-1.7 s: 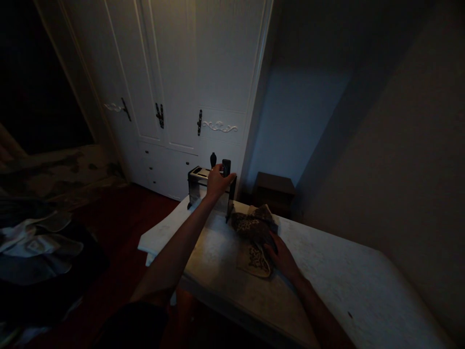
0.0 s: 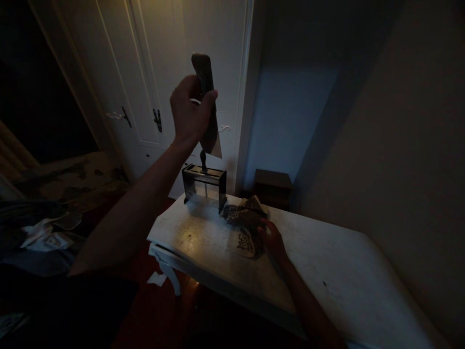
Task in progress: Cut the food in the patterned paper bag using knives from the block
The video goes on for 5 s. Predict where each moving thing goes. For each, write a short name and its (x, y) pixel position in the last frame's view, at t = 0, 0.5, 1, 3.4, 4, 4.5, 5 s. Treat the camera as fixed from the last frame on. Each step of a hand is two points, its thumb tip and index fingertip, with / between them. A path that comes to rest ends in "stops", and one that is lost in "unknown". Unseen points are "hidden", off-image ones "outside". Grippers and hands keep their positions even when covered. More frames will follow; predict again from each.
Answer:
cleaver with dark handle: (208, 109) (238, 164) (266, 235) (251, 232) (249, 232) (249, 223) (248, 212)
left hand: (222, 89)/(210, 90) (251, 172)/(241, 161) (264, 248)/(271, 241) unknown
right hand: (259, 227)/(260, 220) (267, 242)/(264, 237) (271, 231)/(261, 236) (254, 243)/(252, 243) (252, 242)/(251, 242) (252, 234)/(249, 236) (241, 228)/(241, 229)

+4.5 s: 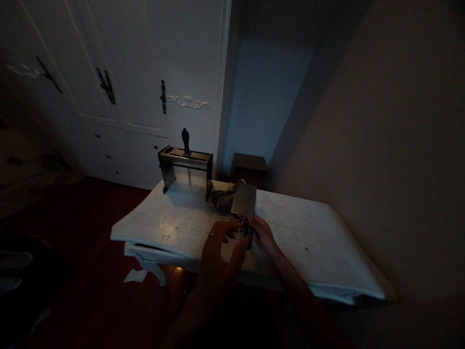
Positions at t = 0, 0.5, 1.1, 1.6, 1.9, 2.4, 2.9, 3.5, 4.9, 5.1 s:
cleaver with dark handle: (244, 207) (240, 196) (241, 187) (260, 182) (265, 189) (262, 190) (267, 185) (269, 187) (259, 186) (257, 184)
patterned paper bag of food: (225, 202) (225, 202) (241, 222) (261, 222) (263, 226) (265, 222) (269, 222) (262, 234) (266, 224) (264, 223)
left hand: (241, 246)/(240, 232) (237, 221)/(235, 218) (233, 214)/(232, 203) (253, 203)/(249, 198) (256, 208)/(252, 201) (257, 211)/(252, 204) (259, 202)/(260, 207) (256, 202)/(254, 215) (257, 202)/(253, 206) (253, 203)/(249, 201)
right hand: (249, 218)/(244, 220) (236, 213)/(234, 214) (238, 214)/(239, 195) (265, 209)/(264, 202) (266, 204)/(267, 200) (284, 194)/(279, 195) (290, 194)/(285, 192) (257, 206)/(256, 201) (284, 197)/(281, 195) (286, 197)/(281, 194)

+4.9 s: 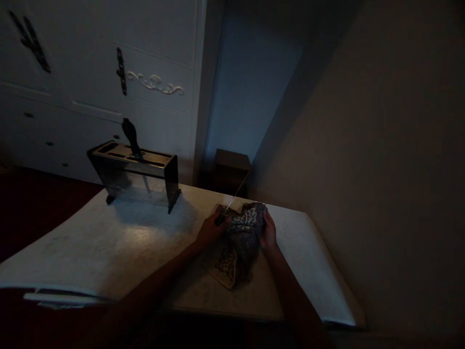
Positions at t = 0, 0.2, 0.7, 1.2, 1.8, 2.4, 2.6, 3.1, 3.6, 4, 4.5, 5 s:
cleaver with dark handle: (234, 197) (232, 194) (246, 209) (243, 206) (242, 199) (244, 208) (246, 209) (255, 208) (251, 205) (239, 204) (244, 219) (239, 220)
patterned paper bag of food: (240, 239) (238, 238) (233, 249) (232, 249) (234, 244) (237, 245) (237, 246) (237, 251) (238, 257) (237, 253) (258, 242) (243, 247)
left hand: (230, 218)/(226, 221) (226, 218)/(223, 214) (232, 230)/(226, 224) (231, 224)/(228, 218) (230, 217)/(229, 217) (235, 228)/(230, 222) (236, 230)/(231, 226) (237, 228)/(233, 235) (231, 217)/(231, 236) (223, 211)/(224, 225) (226, 220)/(224, 233) (226, 221)/(222, 233)
right hand: (262, 211)/(259, 207) (264, 210)/(259, 206) (265, 213)/(250, 212) (249, 216)/(245, 212) (248, 217)/(259, 207) (265, 210)/(249, 212) (269, 210)/(246, 210) (258, 212)/(257, 204) (256, 223)/(252, 211) (251, 218)/(248, 206) (289, 213)/(290, 211) (247, 223)/(239, 212)

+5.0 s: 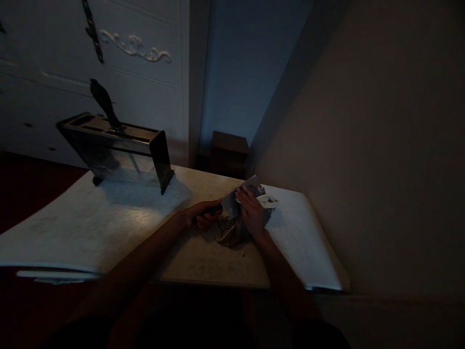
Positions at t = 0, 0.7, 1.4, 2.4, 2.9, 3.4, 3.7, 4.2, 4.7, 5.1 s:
cleaver with dark handle: (234, 200) (236, 202) (239, 208) (235, 194) (235, 193) (241, 188) (231, 202) (234, 196) (234, 187) (233, 180)
patterned paper bag of food: (238, 226) (242, 225) (248, 223) (245, 219) (248, 215) (241, 219) (238, 223) (241, 220) (239, 220) (229, 227)
left hand: (220, 202)/(216, 213) (220, 202)/(216, 214) (220, 209)/(213, 218) (218, 201)/(213, 209) (224, 205)/(213, 210) (224, 210)/(211, 213) (221, 215)/(211, 215) (217, 215)/(214, 212) (217, 211)/(215, 208) (218, 207)/(215, 204)
right hand: (242, 203)/(233, 193) (253, 194)/(256, 183) (279, 191)/(275, 185) (266, 192)/(265, 190) (284, 193)/(283, 192) (226, 208)/(215, 198) (230, 200)/(230, 183) (247, 193)/(255, 180) (255, 192)/(258, 184) (240, 198)/(241, 190)

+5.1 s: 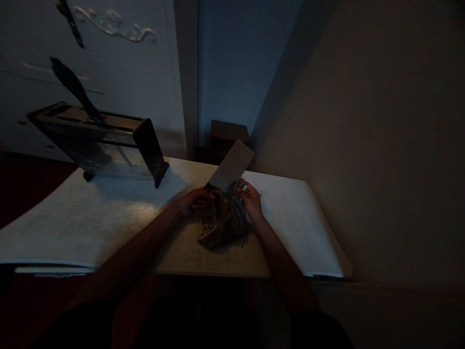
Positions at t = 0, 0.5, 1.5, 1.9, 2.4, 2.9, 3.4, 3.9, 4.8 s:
cleaver with dark handle: (229, 170) (225, 166) (235, 176) (238, 178) (236, 174) (233, 171) (233, 173) (235, 176) (231, 171)
patterned paper bag of food: (226, 219) (225, 221) (221, 228) (220, 229) (222, 226) (227, 220) (224, 226) (229, 221) (231, 215)
left hand: (214, 199)/(211, 196) (216, 195)/(210, 192) (222, 205)/(222, 200) (222, 208)/(225, 200) (221, 205)/(219, 201) (220, 203)/(213, 200) (219, 204)/(213, 200) (217, 206)/(213, 202) (221, 192)/(217, 195)
right hand: (237, 189)/(238, 180) (240, 188)/(238, 184) (224, 198)/(220, 192) (228, 198)/(222, 193) (235, 192)/(233, 188) (251, 184)/(251, 185) (242, 186)/(241, 184) (257, 184)/(257, 183) (259, 180)/(258, 181)

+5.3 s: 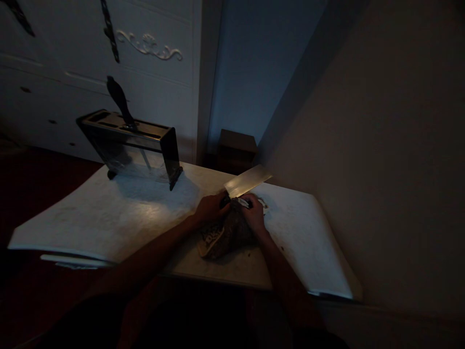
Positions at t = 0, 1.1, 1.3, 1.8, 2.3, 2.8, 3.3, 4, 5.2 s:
cleaver with dark handle: (244, 183) (243, 185) (239, 179) (242, 184) (250, 189) (245, 191) (243, 193) (243, 189) (235, 167)
patterned paper bag of food: (229, 231) (241, 220) (240, 216) (240, 217) (228, 234) (227, 228) (240, 224) (236, 221) (228, 222)
left hand: (231, 204)/(227, 194) (227, 203)/(225, 195) (226, 200)/(224, 192) (227, 203)/(226, 192) (225, 208)/(226, 205) (229, 208)/(229, 200) (227, 209)/(226, 202) (228, 206)/(225, 200) (227, 189)/(226, 191)
right hand: (238, 203)/(240, 202) (279, 190)/(276, 198) (279, 190)/(276, 196) (278, 190)/(275, 197) (230, 201)/(224, 191) (245, 195)/(239, 183) (264, 190)/(265, 184) (256, 193)/(254, 187) (241, 196)/(237, 192)

